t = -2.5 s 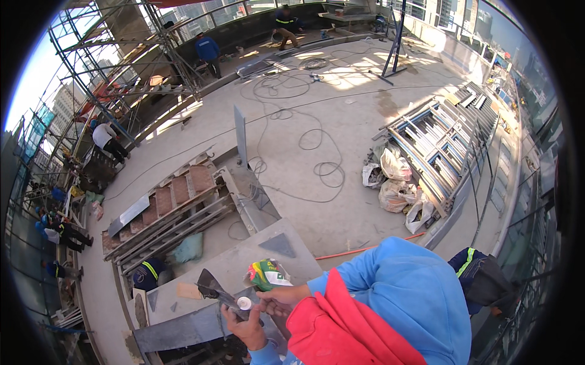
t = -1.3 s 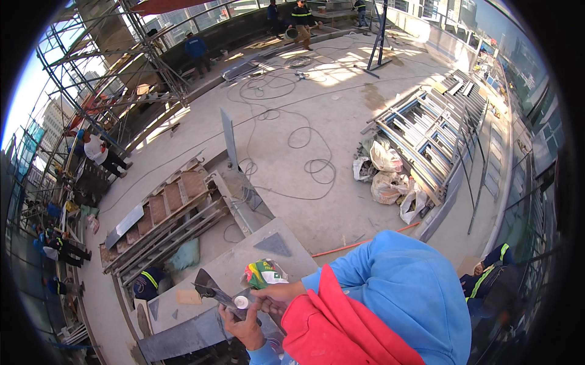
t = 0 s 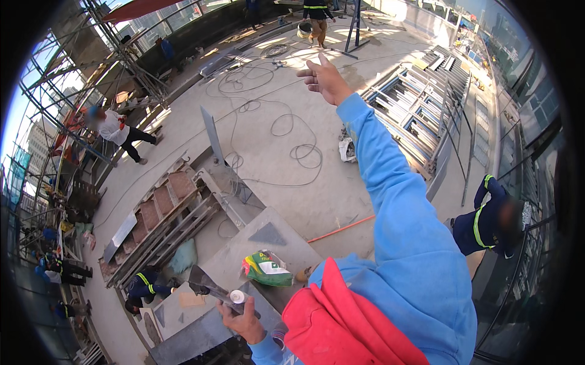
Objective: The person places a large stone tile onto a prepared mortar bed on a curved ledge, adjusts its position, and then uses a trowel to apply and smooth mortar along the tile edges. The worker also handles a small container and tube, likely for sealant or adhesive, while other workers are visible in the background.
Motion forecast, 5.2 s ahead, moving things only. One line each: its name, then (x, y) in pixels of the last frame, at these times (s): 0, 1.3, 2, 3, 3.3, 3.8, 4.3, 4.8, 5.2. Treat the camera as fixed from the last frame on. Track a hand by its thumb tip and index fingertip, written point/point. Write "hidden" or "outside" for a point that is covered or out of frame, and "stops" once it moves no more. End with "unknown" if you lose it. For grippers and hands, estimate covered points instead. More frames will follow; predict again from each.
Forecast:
wide putty knife: (205, 285) (207, 276) (207, 273) (213, 250) (212, 257) (211, 259) (211, 260) (210, 265) (207, 265)
small white tube: (238, 297) (238, 291) (239, 288) (247, 271) (243, 276) (243, 278) (244, 278) (243, 282) (240, 281)
left hand: (251, 299)/(234, 292) (252, 294)/(235, 286) (253, 291)/(238, 286) (260, 276)/(244, 266) (257, 280)/(241, 272) (258, 281)/(241, 273) (258, 280)/(241, 274) (255, 285)/(238, 278) (253, 284)/(235, 276)
right hand: (306, 63)/(321, 58) (325, 120)/(335, 114) (353, 90)/(361, 85) (457, 63)/(458, 61) (401, 117)/(409, 116) (365, 152)/(368, 149) (359, 155)/(366, 150) (347, 164)/(356, 159) (342, 165)/(349, 159)

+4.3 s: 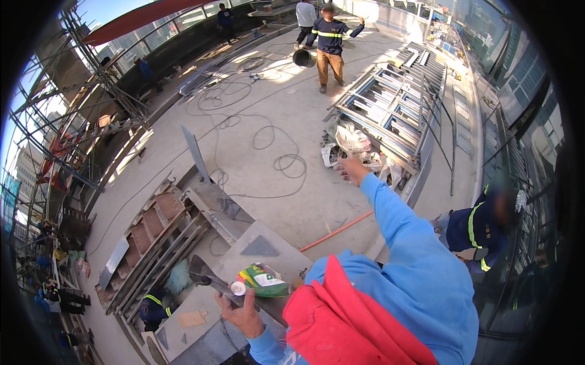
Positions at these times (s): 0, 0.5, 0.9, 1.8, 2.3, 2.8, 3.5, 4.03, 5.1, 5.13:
wide putty knife: (204, 275) (203, 279) (201, 280) (197, 278) (198, 278) (197, 279) (194, 285) (193, 286) (195, 309) (195, 309)
small white tube: (238, 289) (237, 293) (234, 293) (231, 290) (232, 289) (232, 290) (230, 295) (228, 295) (231, 313) (231, 313)
left hand: (252, 290)/(235, 285) (249, 294)/(232, 289) (247, 294)/(229, 288) (244, 291)/(227, 287) (245, 290)/(228, 286) (244, 290)/(228, 287) (242, 294)/(225, 292) (240, 295)/(224, 293) (242, 310)/(227, 311) (242, 310)/(228, 311)
right hand: (338, 159)/(345, 154) (327, 170)/(336, 164) (323, 171)/(329, 165) (311, 181)/(321, 174) (309, 181)/(319, 174) (308, 183)/(317, 177) (298, 189)/(305, 182) (296, 193)/(304, 187) (280, 204)/(285, 198) (280, 204)/(285, 198)

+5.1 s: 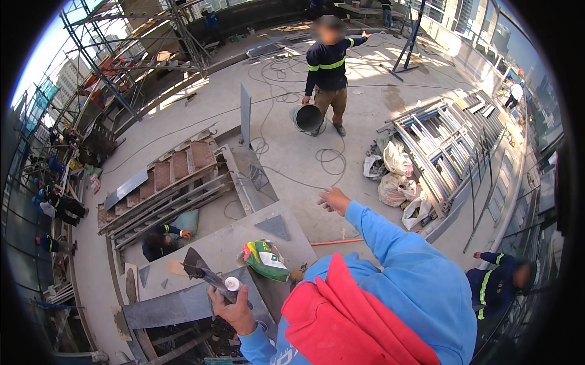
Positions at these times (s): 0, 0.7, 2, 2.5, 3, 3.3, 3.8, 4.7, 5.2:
wide putty knife: (197, 268) (221, 344) outside outside outside outside outside outside outside
narrow putty knife: hidden (199, 347) outside outside outside outside outside hidden hidden
small white tube: (232, 285) (237, 339) outside outside outside outside outside outside hidden
green spirit level: hidden outside outside (189, 304) (189, 294) (186, 300) stops
left hand: (245, 287)/(230, 282) (244, 341)/(234, 347) outside outside outside outside outside outside outside
right hand: (318, 193)/(324, 189) (285, 279)/(284, 275) outside (216, 294)/(211, 290) (225, 288)/(215, 277) (213, 336)/(205, 331) outside outside unknown

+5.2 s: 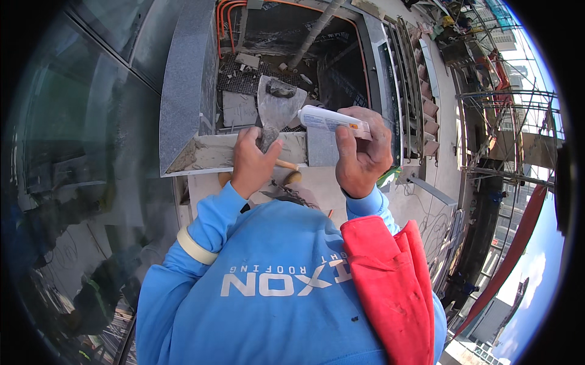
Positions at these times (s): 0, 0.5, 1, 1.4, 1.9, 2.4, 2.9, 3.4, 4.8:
wide putty knife: (277, 107) (319, 109) (343, 112) (354, 116) (359, 122) (363, 124) (367, 123) (370, 123) (325, 132)
small white tube: (334, 122) (367, 126) (389, 132) (389, 133) (394, 141) (398, 143) (402, 143) (405, 145) (331, 151)
left hand: (279, 142)/(265, 137) (314, 146)/(299, 137) (339, 148)/(324, 141) (348, 150)/(333, 140) (350, 157)/(335, 145) (353, 157)/(342, 145) (356, 154)/(344, 142) (358, 154)/(347, 141) (317, 156)/(315, 154)
right hand: (336, 130)/(353, 112) (365, 133)/(382, 124) (387, 137)/(396, 134) (393, 137)/(396, 134) (398, 146)/(401, 144) (401, 148)/(403, 147) (403, 147)/(406, 146) (403, 149)/(407, 147) (316, 161)/(305, 153)

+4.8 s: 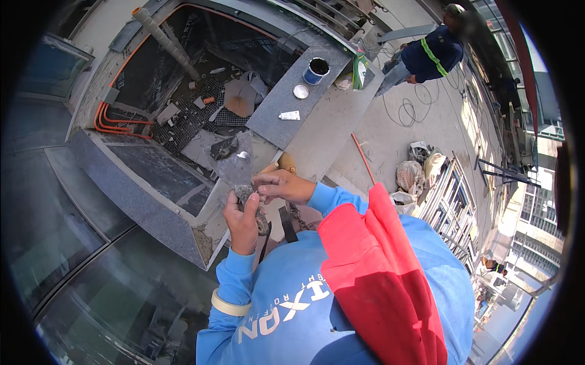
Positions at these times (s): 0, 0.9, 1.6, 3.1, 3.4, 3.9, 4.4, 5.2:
wide putty knife: (234, 164) (375, 236) (380, 242) (292, 295) (287, 295) (295, 332) (302, 354) (295, 328)
narrow putty knife: (259, 217) (392, 259) (390, 268) (318, 308) (304, 313) (348, 343) (355, 309) (324, 322)
left hand: (251, 196)/(250, 191) (357, 263)/(351, 261) (366, 276)/(362, 274) (286, 315)/(287, 312) (282, 317)/(281, 318) (264, 348)/(276, 334) (269, 363)/(273, 356) (273, 341)/(266, 332)
right hand: (261, 189)/(249, 186) (382, 271)/(373, 269) (391, 285)/(374, 283) (329, 319)/(329, 313) (319, 322)/(315, 314) (362, 352)/(353, 340) (367, 314)/(360, 314) (343, 331)/(342, 322)

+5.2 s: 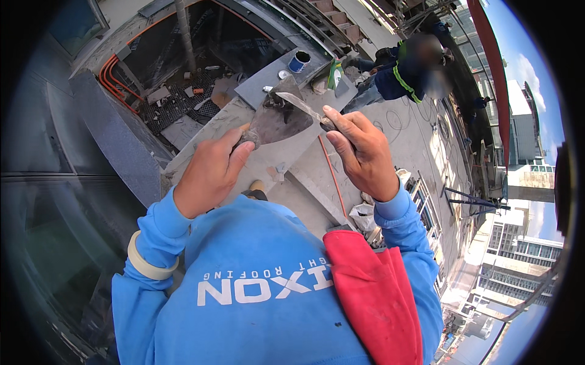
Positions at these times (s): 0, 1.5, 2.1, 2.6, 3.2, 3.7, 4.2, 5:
wide putty knife: (277, 119) (232, 110) (247, 114) (250, 112) (248, 111) (278, 117) (264, 84) (250, 114)
narrow putty knife: (306, 109) (257, 115) (277, 120) (273, 119) (280, 127) (329, 104) (322, 129) (289, 123)
left hand: (248, 145)/(240, 149) (211, 142)/(207, 157) (227, 144)/(216, 151) (228, 147)/(220, 155) (227, 143)/(221, 160) (234, 140)/(232, 164) (237, 125)/(237, 120) (234, 149)/(221, 157)
right hand: (327, 137)/(324, 114) (292, 140)/(277, 114) (311, 133)/(299, 105) (311, 136)/(296, 107) (313, 147)/(300, 122) (346, 131)/(338, 105) (351, 142)/(327, 145) (322, 150)/(306, 125)

